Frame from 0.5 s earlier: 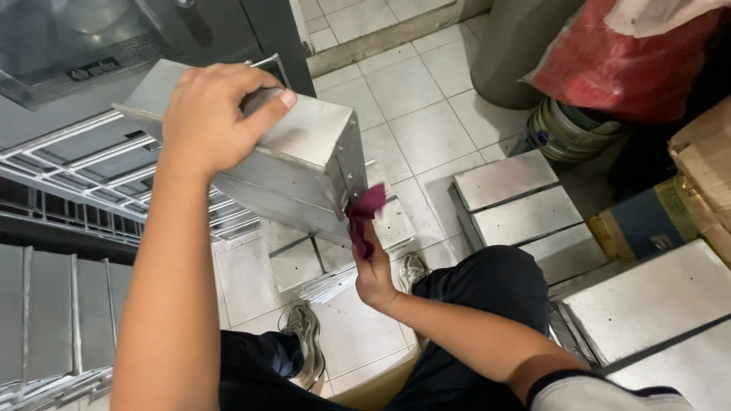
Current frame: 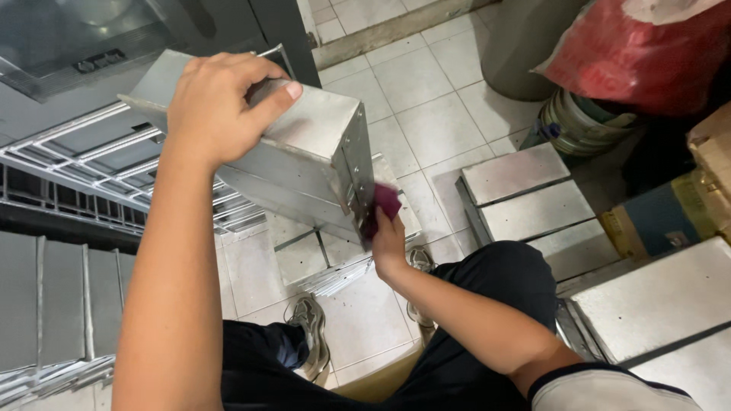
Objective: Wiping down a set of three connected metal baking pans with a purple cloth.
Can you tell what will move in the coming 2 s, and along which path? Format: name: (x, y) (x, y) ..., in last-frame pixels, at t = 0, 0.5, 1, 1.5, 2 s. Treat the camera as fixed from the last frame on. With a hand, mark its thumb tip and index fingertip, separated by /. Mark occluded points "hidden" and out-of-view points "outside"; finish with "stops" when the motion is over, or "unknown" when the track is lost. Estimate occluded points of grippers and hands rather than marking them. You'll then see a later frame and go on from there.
set of three connected metal baking pans: (280, 158) (276, 157) (288, 184) (280, 193) (246, 193)
purple cloth: (384, 205) (387, 181) (388, 184) (353, 201) (325, 208)
left hand: (294, 90)/(285, 87) (298, 89)/(297, 80) (292, 217)/(342, 131) (198, 228)/(303, 205) (215, 156)/(207, 106)
right hand: (380, 210)/(373, 200) (383, 194)/(367, 182) (379, 187)/(382, 198) (359, 193)/(347, 194) (330, 226)/(318, 209)

